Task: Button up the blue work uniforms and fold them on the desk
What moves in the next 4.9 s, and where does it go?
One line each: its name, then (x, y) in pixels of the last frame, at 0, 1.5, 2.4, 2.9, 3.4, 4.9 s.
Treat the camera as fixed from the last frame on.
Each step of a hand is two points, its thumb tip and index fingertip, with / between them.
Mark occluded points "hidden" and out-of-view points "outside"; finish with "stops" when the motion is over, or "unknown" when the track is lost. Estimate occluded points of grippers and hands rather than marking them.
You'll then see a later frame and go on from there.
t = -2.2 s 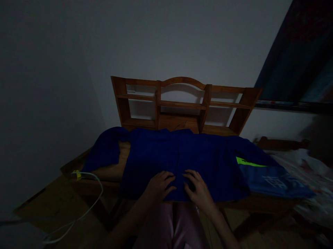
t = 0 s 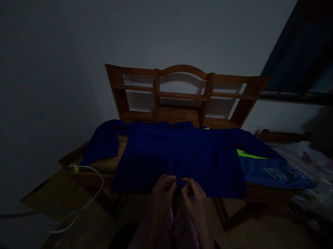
right hand: (186, 187)/(182, 181) (183, 185)/(182, 185) (183, 183)/(182, 185) (184, 182)/(183, 184) (185, 182)/(183, 183) (184, 184)/(183, 174)

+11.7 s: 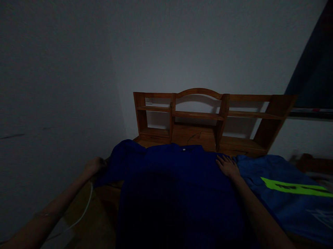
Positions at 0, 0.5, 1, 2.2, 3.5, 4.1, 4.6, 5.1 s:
right hand: (217, 162)/(219, 156) (218, 162)/(219, 157) (219, 161)/(220, 157) (217, 161)/(218, 163) (220, 157)/(222, 156) (218, 161)/(219, 161) (219, 161)/(220, 161) (221, 161)/(222, 164)

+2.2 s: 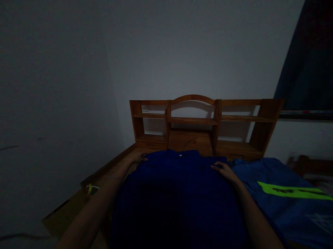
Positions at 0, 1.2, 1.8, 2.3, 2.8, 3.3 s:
left hand: (150, 160)/(148, 159) (141, 182)/(143, 167) (129, 187)/(133, 184) unknown
right hand: (213, 166)/(213, 168) (215, 162)/(217, 161) (213, 167)/(214, 166) (215, 167)/(215, 166) (216, 166)/(218, 169) (217, 165)/(219, 168)

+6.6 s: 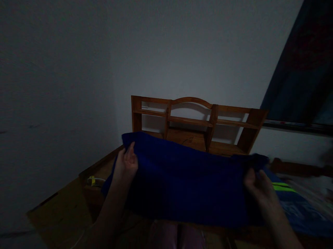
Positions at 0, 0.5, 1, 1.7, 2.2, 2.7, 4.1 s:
dark blue work jacket: (185, 185) (179, 174) (178, 175) stops
left hand: (125, 151)/(131, 146) (144, 150)/(148, 150) (152, 155)/(151, 153) (150, 156)/(148, 153) stops
right hand: (256, 169)/(247, 167) (218, 161)/(214, 158) (212, 155)/(212, 153) (201, 160)/(202, 157) stops

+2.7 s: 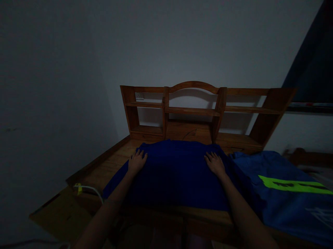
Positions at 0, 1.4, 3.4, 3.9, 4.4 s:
dark blue work jacket: (178, 174) (178, 174) (180, 173) (180, 175) (181, 181)
left hand: (147, 155)/(144, 151) (147, 155)/(144, 151) (108, 182)/(108, 180) (105, 188)/(105, 188) (156, 164)/(154, 156)

